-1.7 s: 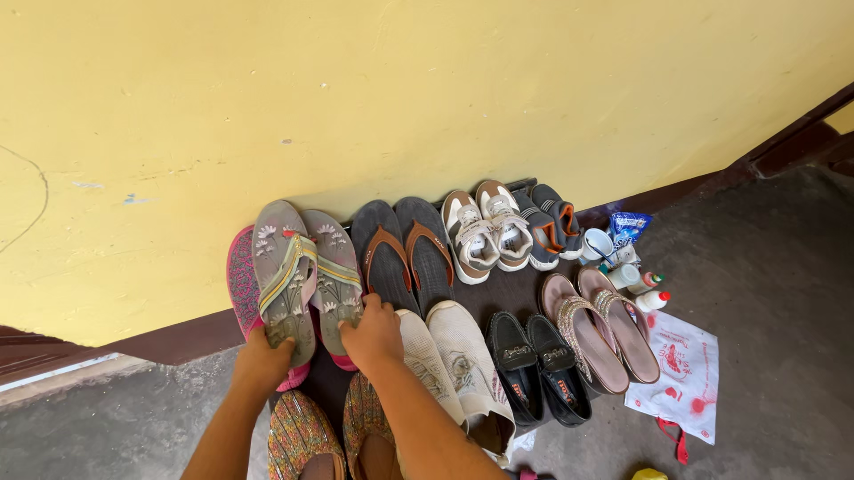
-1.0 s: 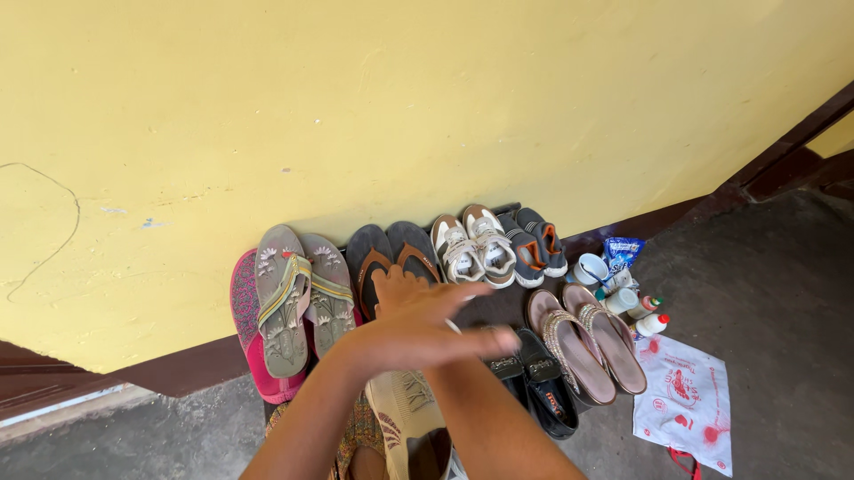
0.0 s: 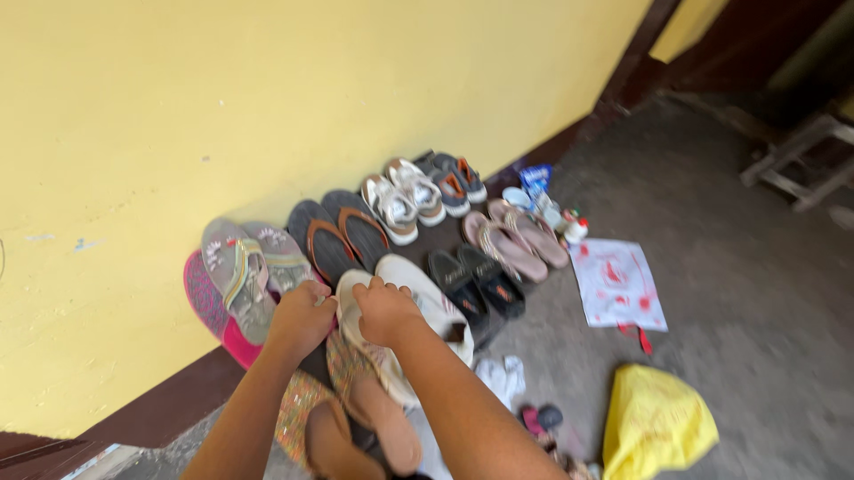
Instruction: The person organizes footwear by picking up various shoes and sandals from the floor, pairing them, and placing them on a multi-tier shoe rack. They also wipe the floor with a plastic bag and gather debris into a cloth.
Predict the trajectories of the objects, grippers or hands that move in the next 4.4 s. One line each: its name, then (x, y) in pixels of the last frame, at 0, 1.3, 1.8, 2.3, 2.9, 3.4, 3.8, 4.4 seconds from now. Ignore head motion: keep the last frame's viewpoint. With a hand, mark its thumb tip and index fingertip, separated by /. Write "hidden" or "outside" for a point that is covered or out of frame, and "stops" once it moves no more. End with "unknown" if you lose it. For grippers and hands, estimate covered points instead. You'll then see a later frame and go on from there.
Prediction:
left hand: (333, 299)/(323, 291) outside outside outside outside outside outside outside
right hand: (368, 322)/(364, 301) outside outside outside outside outside outside outside

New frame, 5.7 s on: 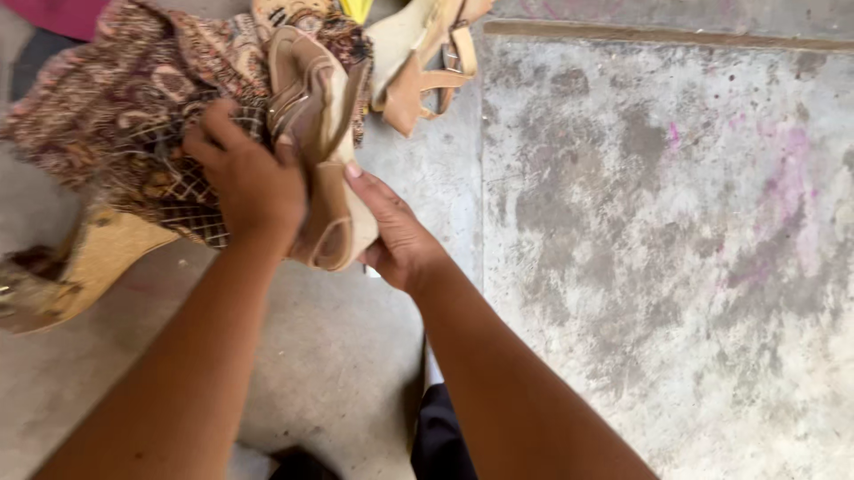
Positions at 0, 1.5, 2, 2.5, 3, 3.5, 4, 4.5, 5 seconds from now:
tan strappy wedge sandal: (324, 153) (374, 106) (378, 126) (384, 130) (382, 108) (317, 157) (268, 146) (391, 47) (363, 151)
brown patterned cloth: (173, 120) (303, 102) (298, 47) (312, 42) (258, 95) (277, 162) (201, 56) (316, 133) (219, 209)
left hand: (288, 137)/(227, 101) (331, 139)/(336, 107) (352, 107)/(333, 77) (346, 85)/(329, 62) (379, 162)/(363, 128) (313, 127)/(309, 101) (294, 16)/outside (297, 104)/(293, 129) (368, 149)/(333, 151)
right hand: (354, 172)/(335, 176) (387, 124)/(379, 154) (372, 129)/(401, 146) (384, 125)/(415, 142) (402, 161)/(430, 148) (350, 151)/(380, 144) (318, 169)/(357, 157) (411, 77)/(414, 97) (392, 177)/(385, 191)

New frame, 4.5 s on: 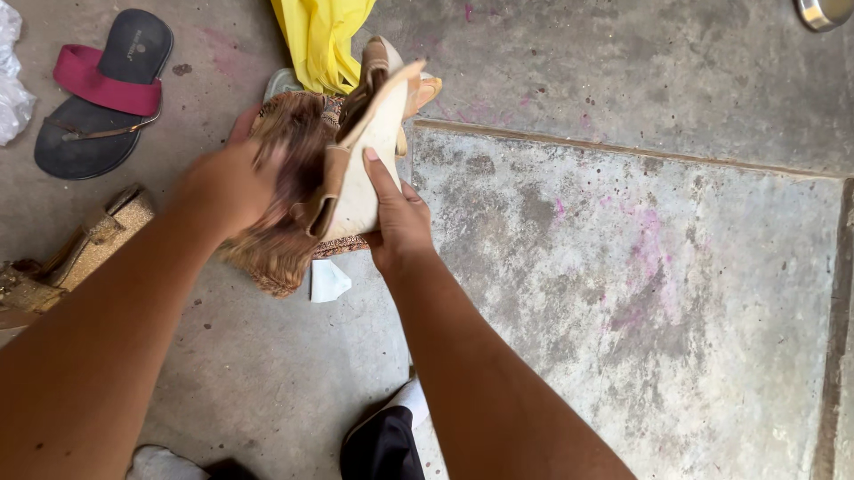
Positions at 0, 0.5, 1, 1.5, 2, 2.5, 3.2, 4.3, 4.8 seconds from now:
tan strappy wedge sandal: (363, 147) (321, 200) (289, 208) (294, 237) (285, 242) (287, 250) (284, 234) outside hidden
tan strappy wedge sandal: (419, 93) (419, 93) (419, 93) (419, 93) (419, 93) (326, 141) (349, 203) hidden hidden
brown patterned cloth: (287, 187) (193, 224) stops
left hand: (271, 160)/(261, 177) (326, 202)/(292, 197) (299, 257)/(269, 240) (307, 282)/(267, 260) (312, 280)/(273, 266) (310, 282)/(268, 273) (299, 286)/(280, 291) outside/(22, 306) unknown
right hand: (371, 155)/(370, 166) (343, 225)/(334, 236) (359, 219)/(384, 197) (346, 193)/(392, 169) (335, 173)/(385, 130) (324, 169)/(336, 180) (352, 198)/(351, 213) (106, 187)/(249, 110) unknown

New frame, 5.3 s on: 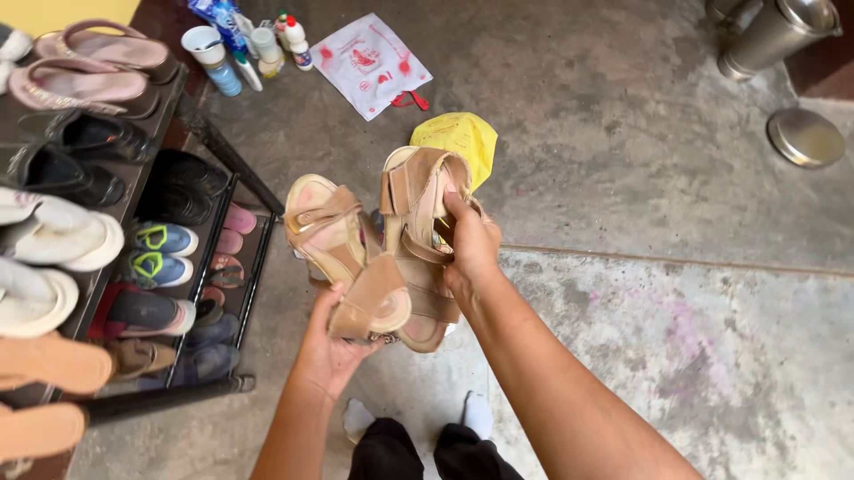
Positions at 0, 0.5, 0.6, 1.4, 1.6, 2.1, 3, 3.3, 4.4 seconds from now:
tan strappy wedge sandal: (343, 256) (404, 247) (419, 249) (386, 344) (365, 376) (282, 428) outside outside outside
tan strappy wedge sandal: (424, 243) (454, 227) (459, 226) (437, 298) (405, 312) (378, 314) (212, 439) (207, 400) outside
left hand: (334, 291)/(355, 286) (394, 295)/(393, 271) (410, 299)/(404, 276) (385, 388)/(374, 369) (360, 410)/(349, 387) (275, 472)/(269, 443) outside outside outside
right hand: (451, 197)/(448, 195) (485, 195)/(467, 207) (488, 204)/(458, 216) (447, 340)/(418, 342) (420, 381)/(397, 360) (387, 379)/(372, 370) outside outside/(140, 467) outside

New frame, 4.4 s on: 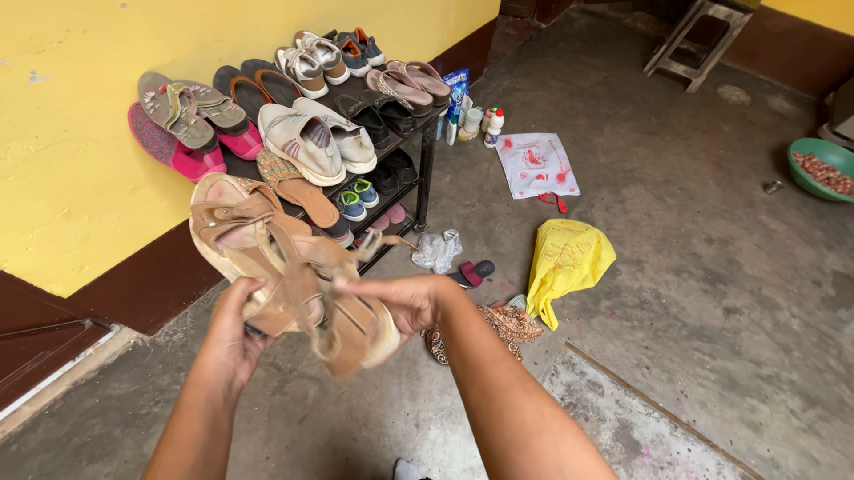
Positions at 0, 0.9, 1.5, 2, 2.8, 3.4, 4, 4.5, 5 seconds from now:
tan strappy wedge sandal: (243, 251) (24, 275) outside outside outside (88, 177) (181, 165) (189, 160) (178, 155)
tan strappy wedge sandal: (334, 300) (199, 278) (51, 314) (97, 270) (74, 223) (169, 227) (228, 184) (232, 173) (227, 168)
left hand: (254, 277)/(267, 271) (98, 302)/(148, 309) outside/(13, 352) (11, 280)/(51, 289) (11, 206)/(41, 209) (126, 224)/(150, 223) (219, 165)/(234, 165) (239, 173)/(239, 171) (236, 173)/(228, 165)
right hand: (347, 289)/(340, 315) (239, 284)/(220, 301) (115, 317)/(101, 343) (143, 283)/(131, 307) (108, 245)/(133, 258) (180, 253)/(209, 260) (249, 178)/(278, 185) (242, 167)/(284, 177) (243, 170)/(270, 175)

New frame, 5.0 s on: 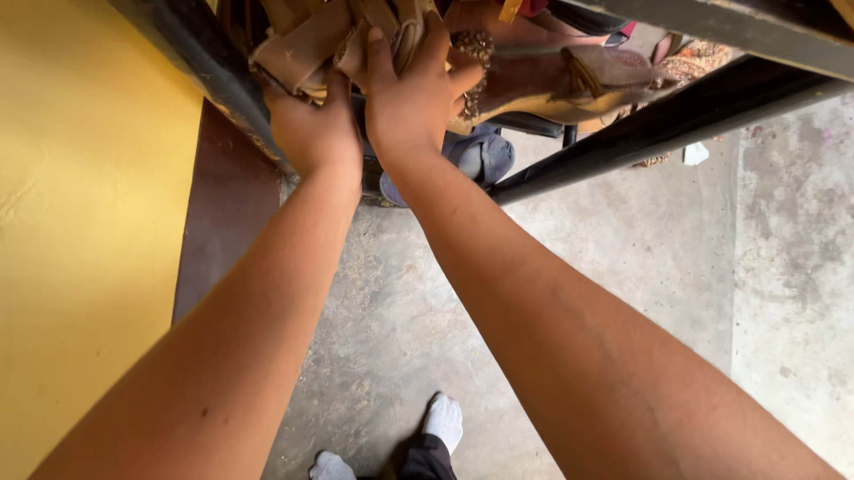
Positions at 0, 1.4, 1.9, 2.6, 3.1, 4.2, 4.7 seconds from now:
tan strappy wedge sandal: (300, 47) (362, 46) stops
tan strappy wedge sandal: (387, 33) (436, 52) stops
left hand: (341, 58)/(281, 57) (371, 108)/(313, 108) (432, 160)/(358, 152) (595, 315)/(418, 193) unknown
right hand: (376, 32)/(441, 5) (389, 126)/(438, 79) (470, 182)/(512, 137) (684, 474)/(688, 297) unknown

